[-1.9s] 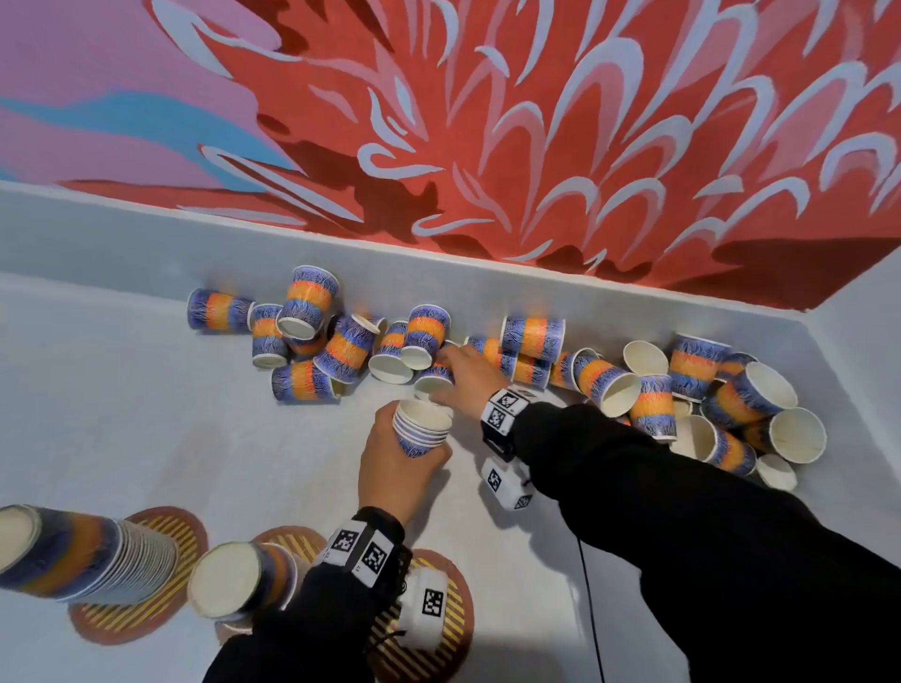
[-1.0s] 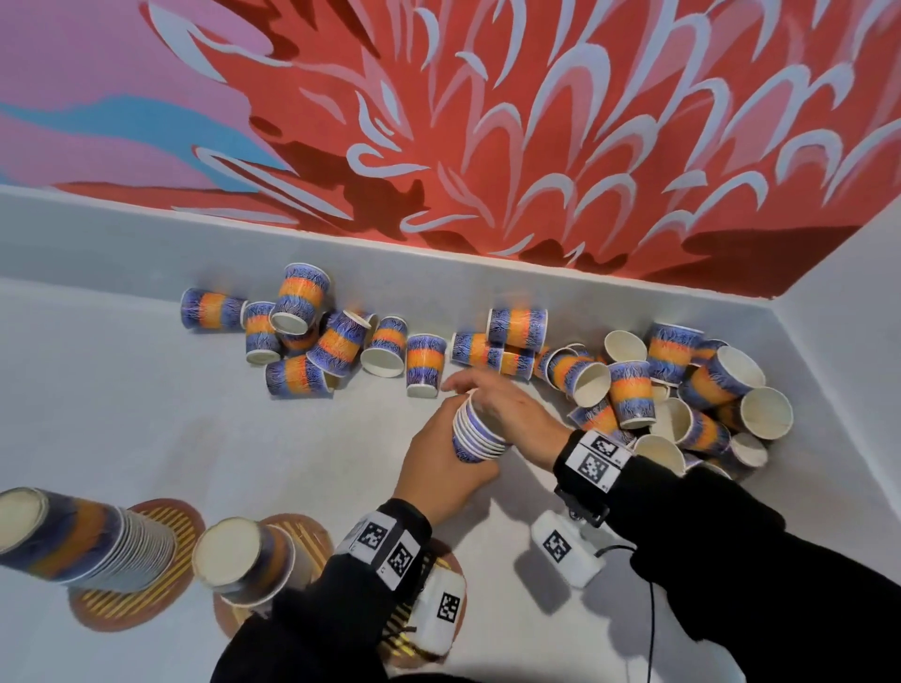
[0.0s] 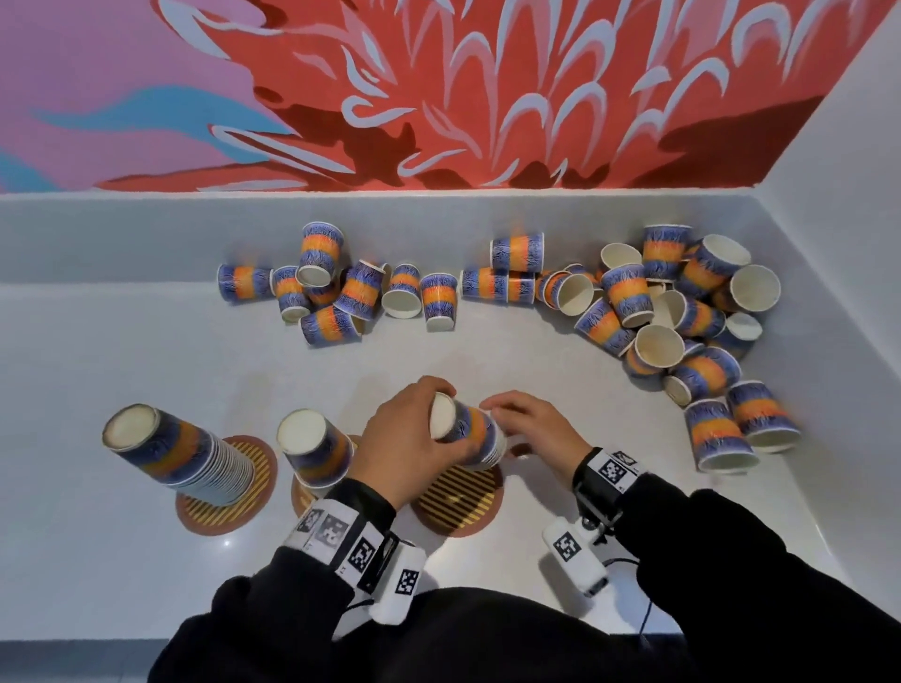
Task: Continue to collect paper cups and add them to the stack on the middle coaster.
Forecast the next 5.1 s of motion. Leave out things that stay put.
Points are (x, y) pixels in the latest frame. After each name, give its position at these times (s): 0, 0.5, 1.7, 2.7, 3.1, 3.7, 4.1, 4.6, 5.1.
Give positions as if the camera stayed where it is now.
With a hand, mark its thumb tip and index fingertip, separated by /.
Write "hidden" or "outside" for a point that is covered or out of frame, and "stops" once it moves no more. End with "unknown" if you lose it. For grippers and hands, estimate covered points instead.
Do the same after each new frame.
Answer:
short stack of paper cups: (466, 430) (467, 469) (459, 473) stops
blue and orange paper cup: (439, 300) (439, 300) (448, 276) (441, 270) (432, 282) (457, 295) (474, 308) (486, 305) (438, 291)
nested pair of paper cups: (497, 287) (497, 287) (497, 287) (510, 273) (510, 283) (515, 264) (512, 280) (506, 282) hidden
blue and orange paper cup: (517, 252) (517, 252) (517, 252) (517, 252) (517, 252) (517, 252) (517, 252) (517, 252) (492, 271)
left hand: (476, 442)/(453, 393) (481, 482)/(466, 436) (467, 296)/(446, 271) (450, 267)/(429, 259) (422, 285)/(417, 270) (450, 300)/(449, 283) (467, 296)/(473, 291) (481, 290)/(491, 296) (451, 296)/(444, 291)
right hand: (492, 411)/(482, 410) (488, 479)/(470, 469) (508, 291)/(520, 284) (527, 281)/(519, 283) (529, 289)/(527, 292) (533, 281)/(533, 275) (525, 258)/(547, 227) (492, 283)/(495, 255) (472, 288)/(498, 253)

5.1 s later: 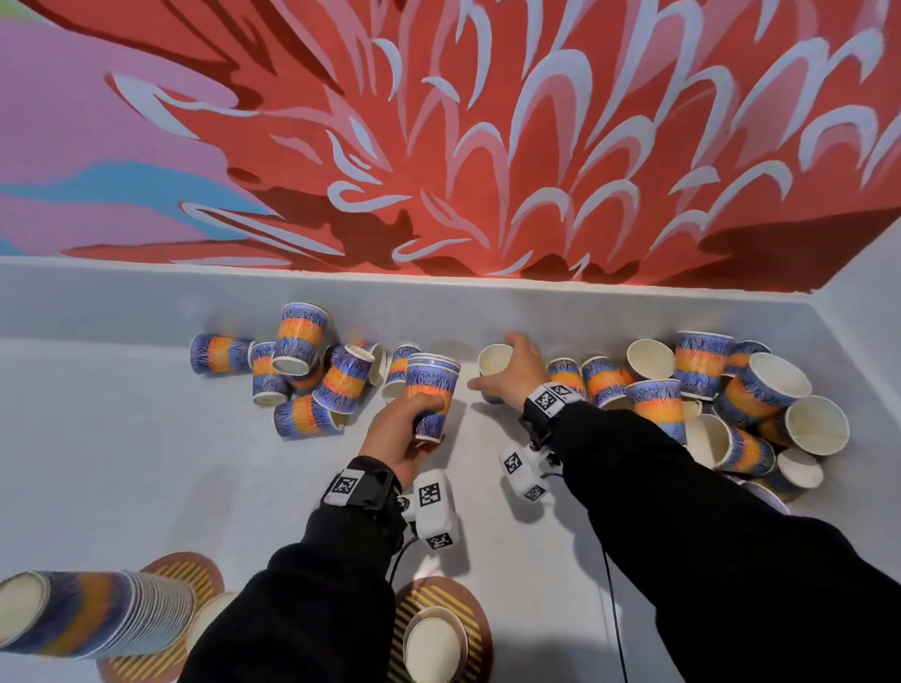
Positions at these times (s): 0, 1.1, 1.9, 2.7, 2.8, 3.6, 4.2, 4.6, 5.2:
blue and orange paper cup: (429, 394) (502, 398) (523, 400) (481, 443) (482, 461) (379, 597) (332, 607) (325, 572) (317, 453)
blue and orange paper cup: (400, 370) (402, 364) (476, 354) hidden hidden hidden hidden hidden hidden
tall stack of paper cups: (208, 620) hidden hidden (292, 512) (291, 512) (246, 630) (267, 633) (249, 652) (249, 652)
left hand: (443, 406)/(437, 395) (452, 412)/(435, 368) (473, 355)/(476, 327) (314, 470)/(267, 456) (323, 508)/(266, 491) outside/(264, 596) outside/(274, 589) outside/(58, 537) (208, 406)/(230, 369)
right hand: (471, 385)/(504, 342) (486, 407)/(516, 353) (500, 424)/(517, 379) (455, 443)/(477, 392) (455, 460)/(476, 408) (334, 593)/(396, 511) (295, 596)/(352, 524) (284, 559)/(345, 487) (289, 443)/(315, 413)

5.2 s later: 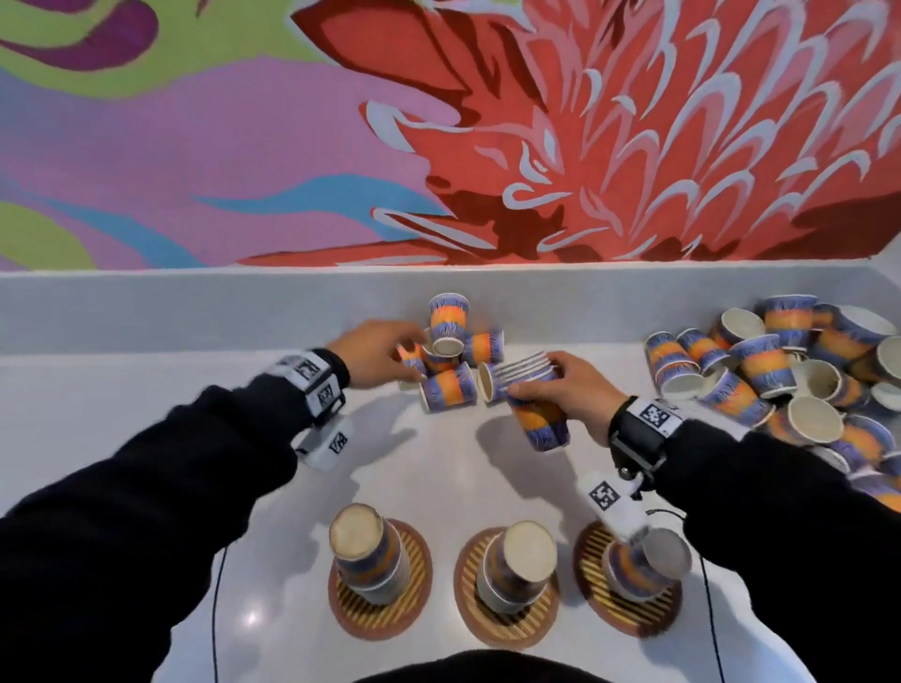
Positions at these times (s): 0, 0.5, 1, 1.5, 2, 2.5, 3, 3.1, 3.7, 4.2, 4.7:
blue and orange paper cup: (534, 401) (507, 434) (498, 417) (504, 402) (510, 393) (528, 376) (709, 426) (742, 444) (737, 523) (673, 547) (667, 555)
blue and orange paper cup: (449, 389) (456, 395) (466, 364) hidden hidden hidden hidden hidden hidden hidden hidden
blue and orange paper cup: (448, 324) (448, 324) (448, 324) (451, 323) (444, 305) (477, 344) hidden hidden hidden hidden hidden
left hand: (421, 375)/(428, 345) (460, 406)/(463, 383) (474, 367)/(461, 308) (440, 343)/(459, 301) (452, 314)/(446, 275) (457, 366)/(492, 304) (689, 420)/(687, 298) (718, 466)/(723, 328) (751, 583)/(707, 491) (694, 598)/(654, 526) (681, 589)/(650, 523)
right hand: (511, 394)/(521, 371) (486, 434)/(500, 409) (480, 429)/(485, 389) (483, 407)/(492, 375) (490, 398)/(502, 364) (506, 403)/(513, 342) (672, 424)/(665, 379) (704, 446)/(695, 400) (779, 546)/(754, 473) (696, 574)/(678, 508) (689, 589)/(670, 525)

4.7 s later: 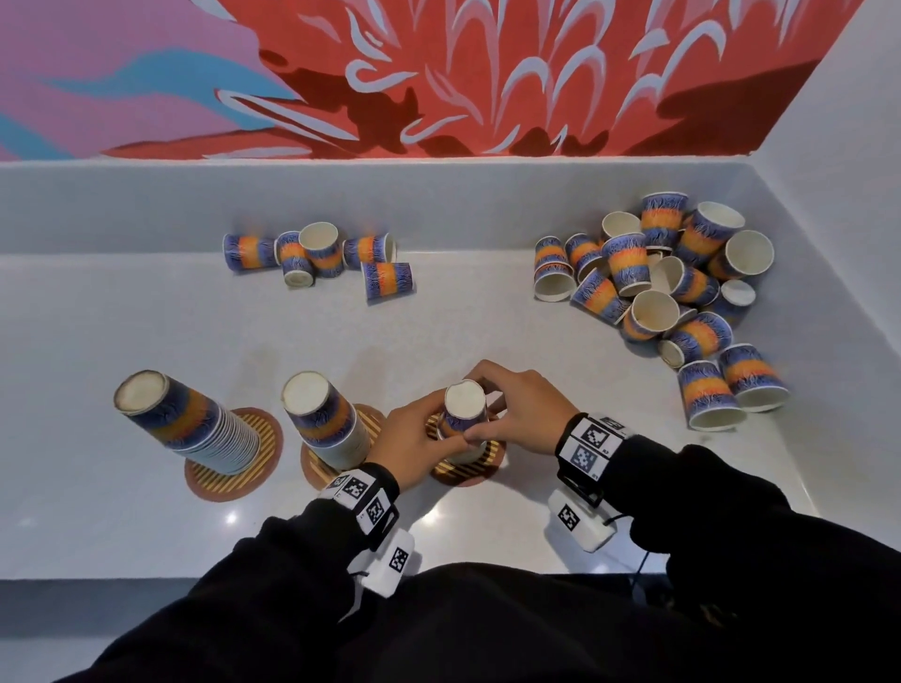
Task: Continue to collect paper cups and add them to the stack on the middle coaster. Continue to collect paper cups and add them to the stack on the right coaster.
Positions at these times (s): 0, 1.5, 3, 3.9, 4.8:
blue and orange paper cup: (249, 252) (253, 253) (357, 278) hidden hidden
blue and orange paper cup: (387, 280) (387, 280) (340, 274) (340, 287) (362, 286)
blue and orange paper cup: (293, 259) (293, 259) (252, 218) (288, 240) hidden
blue and orange paper cup: (321, 248) (321, 248) (321, 248) (321, 248) (306, 228)
left hand: (474, 445)/(463, 393) (201, 241)/(197, 213) (273, 226)/(293, 228) (275, 241)/(285, 235) (274, 205)/(279, 208)
right hand: (465, 438)/(466, 389) (341, 230)/(353, 207) (303, 270)/(321, 247) (302, 282)/(319, 259) (330, 277)/(342, 242)

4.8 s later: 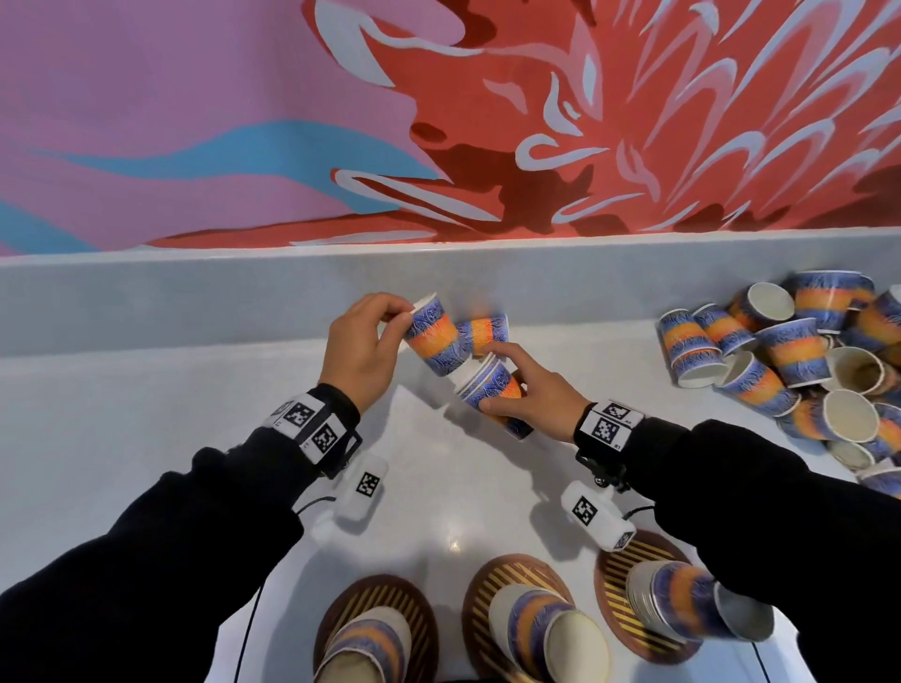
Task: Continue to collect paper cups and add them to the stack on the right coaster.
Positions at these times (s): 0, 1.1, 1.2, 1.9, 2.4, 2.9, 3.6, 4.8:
blue and orange paper cup: (497, 396) (426, 380) (420, 380) (452, 420) (853, 597) (889, 634) (744, 604) (737, 603)
blue and orange paper cup: (483, 334) (485, 354) (486, 344) (553, 343) hidden hidden hidden hidden
left hand: (404, 314)/(410, 316) (437, 413)/(405, 341) (443, 416)/(412, 340) (484, 474)/(457, 364) (857, 661)/(746, 508) outside/(852, 550) (787, 654)/(748, 563) (758, 635)/(730, 559)
right hand: (479, 401)/(483, 350) (508, 360)/(502, 346) (515, 355)/(512, 341) (614, 359)/(621, 320) outside/(809, 420) (857, 551)/(814, 526) (742, 645)/(709, 569) (860, 520)/(874, 482)

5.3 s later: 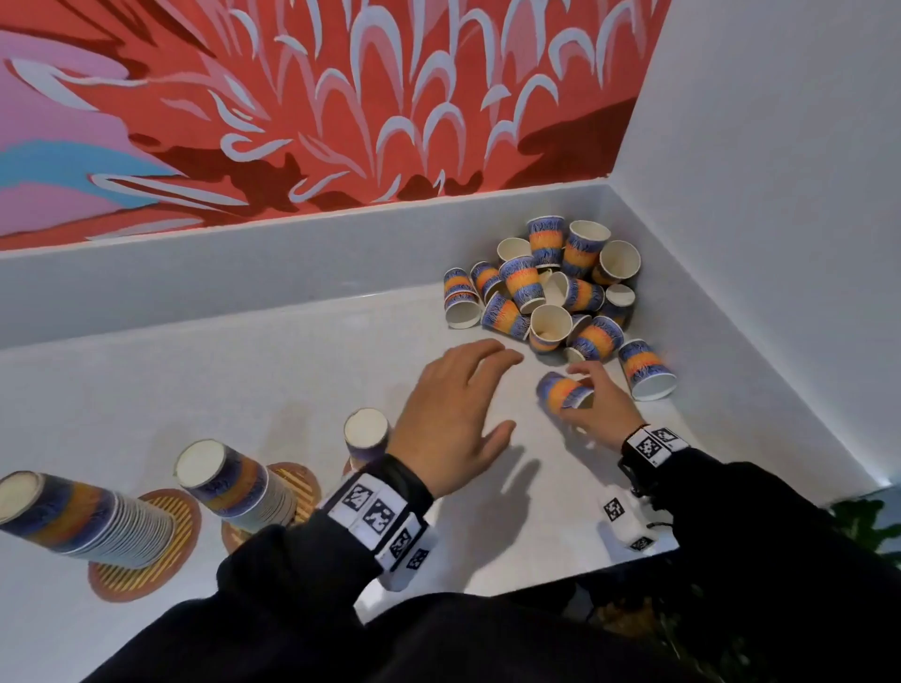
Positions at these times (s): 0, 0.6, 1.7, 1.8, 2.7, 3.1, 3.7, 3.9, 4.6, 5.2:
blue and orange paper cup: (566, 394) (527, 377) (534, 369) (529, 363) (541, 353) (510, 356) (355, 390) (371, 423) (373, 429) (375, 434)
blue and orange paper cup: (645, 369) (639, 359) (539, 365) hidden hidden hidden hidden hidden hidden hidden
blue and orange paper cup: (595, 341) (595, 341) (595, 341) (590, 348) (541, 349) hidden hidden hidden hidden hidden
blue and orange paper cup: (549, 327) (549, 327) (549, 327) (549, 327) (549, 327) (549, 327) (549, 327) (549, 327) (546, 327) (511, 357)
left hand: (513, 425)/(512, 356) (528, 416)/(511, 363) (535, 410)/(523, 369) (538, 402)/(518, 359) (566, 385)/(540, 338) (541, 387)/(507, 334) (387, 404)/(348, 345) (397, 440)/(368, 390) (444, 358)/(407, 302) (528, 387)/(505, 334)
right hand: (561, 415)/(567, 376) (615, 386)/(637, 354) (539, 341)/(529, 325) (578, 325)/(585, 314) (553, 350)/(542, 332) (519, 346)/(513, 333) (400, 411)/(394, 396) (401, 440)/(394, 430) (537, 346)/(545, 326) (503, 337)/(508, 347)

